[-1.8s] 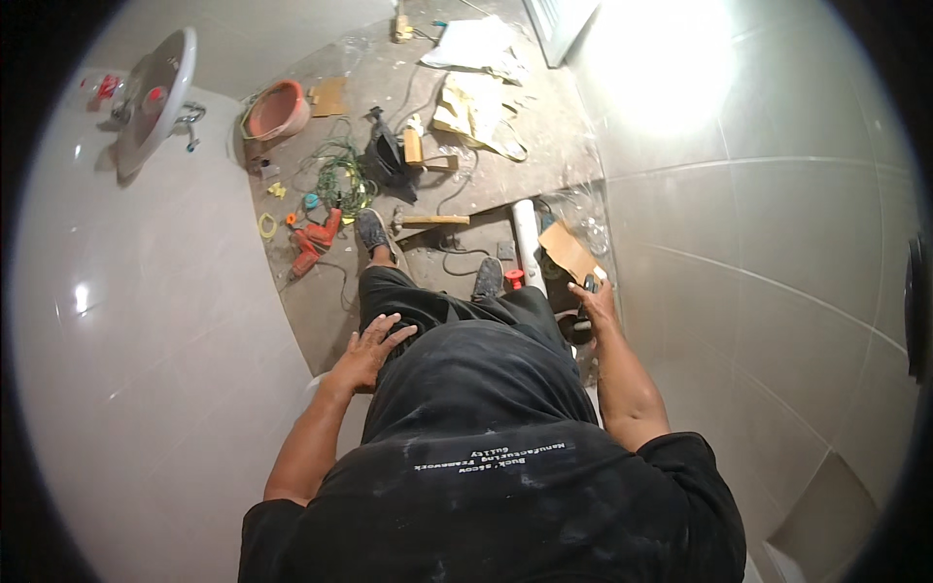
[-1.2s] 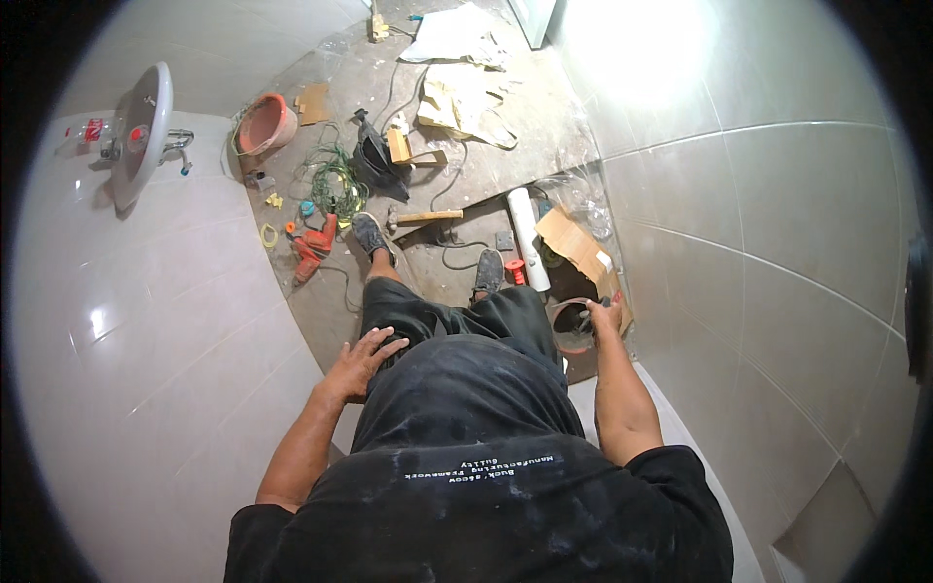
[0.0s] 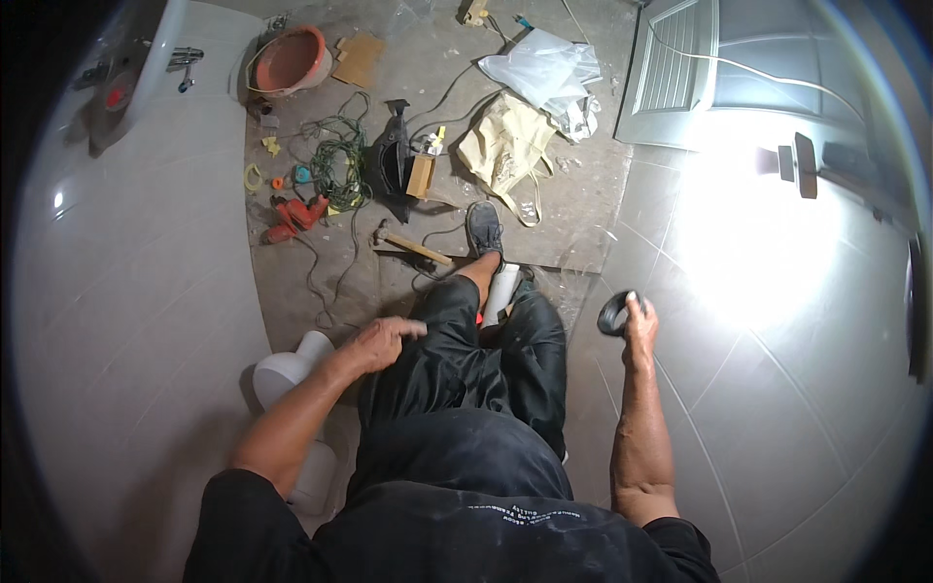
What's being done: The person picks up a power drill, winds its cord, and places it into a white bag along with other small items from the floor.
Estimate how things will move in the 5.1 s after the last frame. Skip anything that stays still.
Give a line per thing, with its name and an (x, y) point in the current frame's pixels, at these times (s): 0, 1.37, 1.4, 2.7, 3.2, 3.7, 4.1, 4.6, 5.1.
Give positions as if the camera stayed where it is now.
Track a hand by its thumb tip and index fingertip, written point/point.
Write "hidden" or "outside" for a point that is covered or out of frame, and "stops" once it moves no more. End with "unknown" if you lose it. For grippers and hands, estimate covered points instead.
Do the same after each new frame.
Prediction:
black rubber ring: (617, 313) (506, 120) (502, 126) (401, 184) (337, 173) (475, 115) outside (472, 92) hidden
white translucent plastic bag: (539, 69) (539, 69) (539, 69) (513, 40) (480, 73) (468, 76) (513, 83) (512, 106) (513, 141)
left hand: (403, 343)/(422, 325) (513, 227)/(473, 204) (511, 206)/(467, 181) (441, 249)/(218, 149) (316, 194)/(306, 156) (445, 158)/(413, 69) (548, 195)/outside (446, 130)/(375, 92) (422, 191)/(435, 145)
right hand: (630, 297)/(630, 297) (524, 106)/(512, 102) (522, 111)/(509, 107) (425, 112)/(365, 96) (622, 86)/(568, 62) (578, 394)/outside (589, 33)/(554, 50) (515, 68)/(500, 30) (464, 251)/(466, 131)

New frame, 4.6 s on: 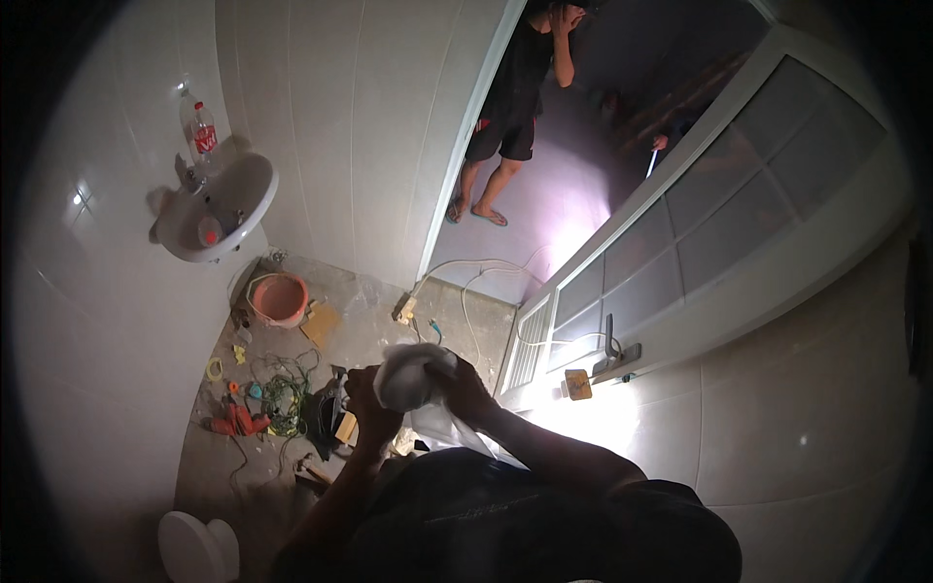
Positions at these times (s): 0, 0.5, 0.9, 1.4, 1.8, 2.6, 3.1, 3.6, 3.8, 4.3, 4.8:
white translucent plastic bag: (418, 386) (411, 405) (444, 458) (452, 474) (427, 469) (429, 449) (464, 440) (462, 436) (456, 429) (421, 427) hidden
cream cloth tote bag: (399, 409) (399, 409) (399, 409) (399, 409) (399, 409) (399, 409) (399, 409) (414, 393) (400, 391) (403, 404) (432, 426)
left hand: (400, 388)/(381, 368) (386, 408)/(390, 394) (410, 447)/(432, 449) (420, 475)/(424, 472) (408, 465)/(403, 466) (424, 449)/(429, 451) (435, 437)/(424, 431) (410, 408)/(408, 395) (393, 395)/(383, 388) (383, 401)/(385, 412) (445, 439)/(444, 433)
right hand: (426, 371)/(423, 359) (403, 426)/(408, 388) (456, 447)/(431, 436) (446, 418)/(439, 432) (425, 452)/(423, 435) (421, 446)/(426, 446) (457, 431)/(461, 436) (459, 425)/(460, 429) (452, 414)/(453, 420) (423, 423)/(421, 413) (439, 433)/(435, 421)

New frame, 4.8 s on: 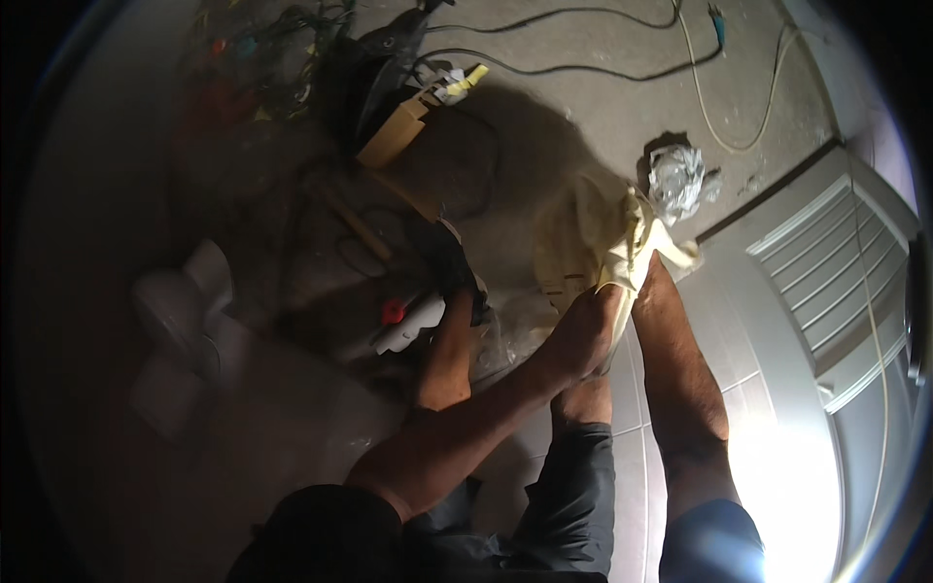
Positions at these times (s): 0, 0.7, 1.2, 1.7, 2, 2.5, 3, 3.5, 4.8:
cream cloth tote bag: (605, 240) (598, 179) (586, 182) stops
orange power drill with black cord: (205, 107) (205, 107) (205, 107) (205, 107) (205, 107) (205, 107) (205, 107) (199, 125) (236, 139)
orange power drill with green cord: (233, 99) (233, 99) (233, 99) (233, 99) (254, 76) (325, 58) (340, 36) stops
left hand: (611, 315)/(621, 290) (473, 298)/(478, 292) (523, 282)/(535, 281) (485, 255)/(502, 253) (484, 251)/(501, 245) (480, 226)/(498, 223) (461, 231)/(483, 229) (437, 225)/(455, 217) (380, 229)/(400, 219)
right hand: (604, 233)/(613, 202) (626, 214)/(630, 207) (299, 86)/(301, 79) (251, 81)/(245, 76) (293, 63)/(290, 54) (254, 74)/(248, 78) (242, 112)/(246, 97) (251, 110)/(235, 87) (264, 145)/(240, 124)

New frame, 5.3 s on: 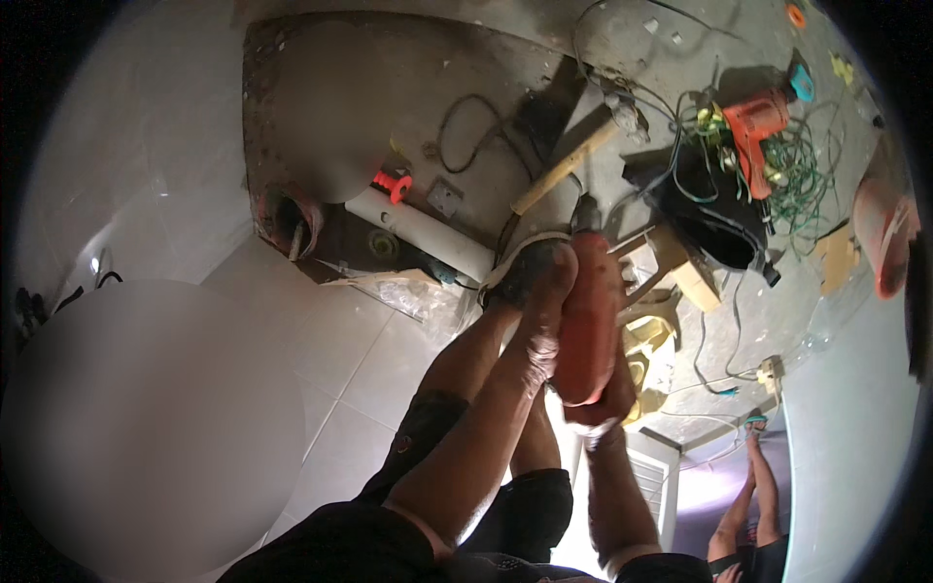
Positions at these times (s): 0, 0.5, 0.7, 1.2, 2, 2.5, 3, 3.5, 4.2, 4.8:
orange power drill with black cord: (588, 318) (588, 396) (593, 398) (556, 411) (554, 416) (569, 426) (564, 422) (576, 434) (582, 425) (591, 424)
metal drill bit: hidden hidden hidden hidden (590, 323) (595, 333) hidden hidden (682, 314) (650, 265)
left hand: (571, 252)/(606, 267) (600, 352)/(597, 343) (587, 358)/(595, 341) (588, 364)/(579, 369) (589, 385)/(579, 385) (596, 395)/(586, 394) (603, 396)/(586, 392) (589, 380)/(570, 370) (589, 368)/(566, 362) (591, 369)/(569, 364)
right hand: (559, 377)/(616, 330) (531, 430)/(552, 382) (518, 419)/(553, 380) (490, 395)/(514, 382) (485, 393)/(506, 383) (517, 400)/(516, 387) (487, 397)/(510, 380) (638, 342)/(639, 336) (677, 313)/(674, 311) (649, 269)/(648, 272)

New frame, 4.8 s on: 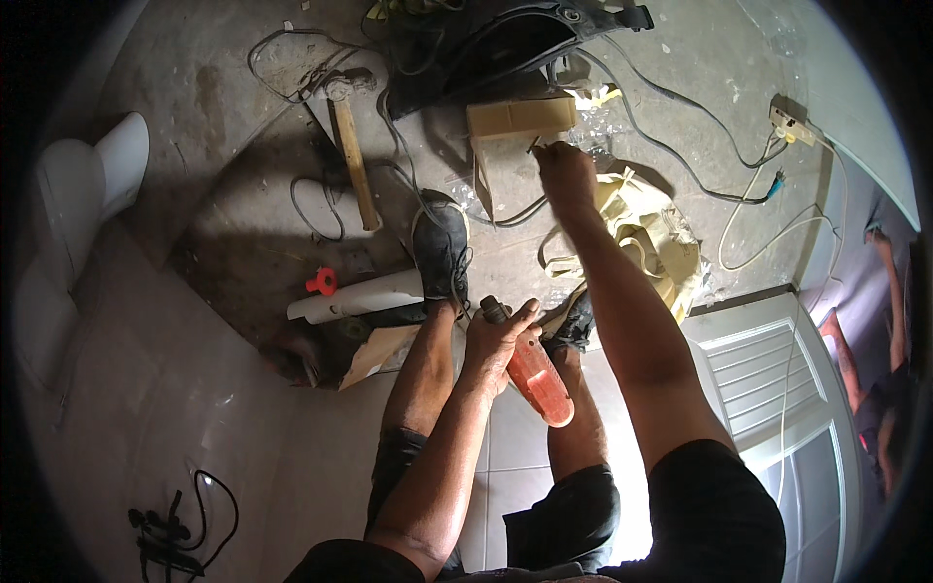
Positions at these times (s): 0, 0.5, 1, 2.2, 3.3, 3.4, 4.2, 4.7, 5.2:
orange power drill with black cord: (536, 375) (540, 370) (545, 365) (499, 323) hidden hidden hidden hidden hidden
metal drill bit: (536, 147) (542, 113) (548, 63) hidden hidden hidden hidden hidden hidden
left hand: (536, 304)/(519, 316) (534, 301)/(521, 310) (539, 292)/(526, 304) (498, 313)/(516, 308) unknown
right hand: (536, 151)/(545, 155) (619, 110)/(611, 120) (562, 58)/(549, 48) (529, 372)/(531, 331) unknown

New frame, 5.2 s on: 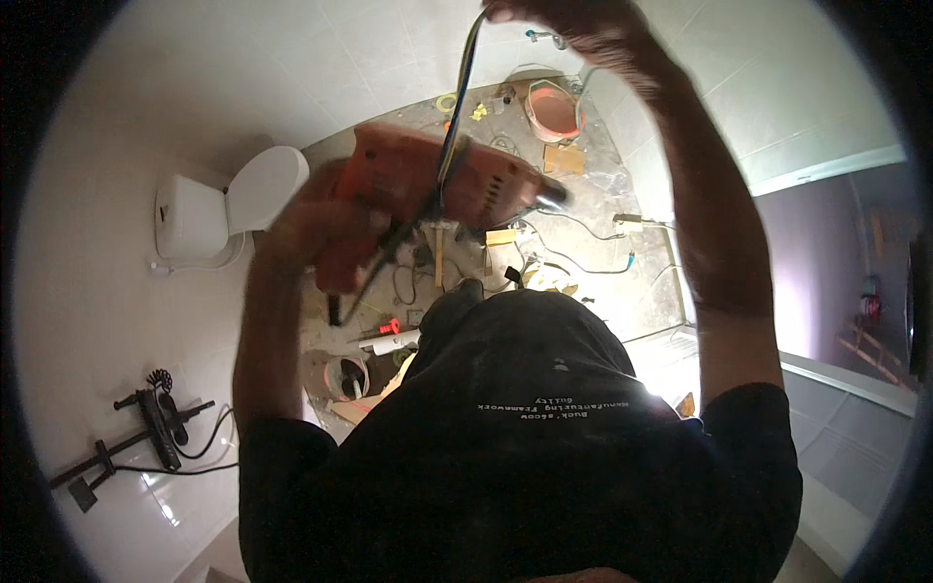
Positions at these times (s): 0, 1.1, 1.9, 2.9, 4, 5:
orange power drill with black cord: (437, 182) (456, 149) (620, 234) (664, 171) (613, 187) (590, 195)
left hand: (374, 210)/(394, 180) (446, 166)/(450, 155) (611, 230)/(606, 225) (659, 157)/(657, 168) (614, 182)/(608, 185) (584, 201)/(584, 196)
right hand: (500, 7)/(491, 7) (514, 235)/(504, 221) (662, 216)/(657, 214) (620, 204)/(609, 209) (618, 214)/(618, 208) (610, 232)/(615, 240)

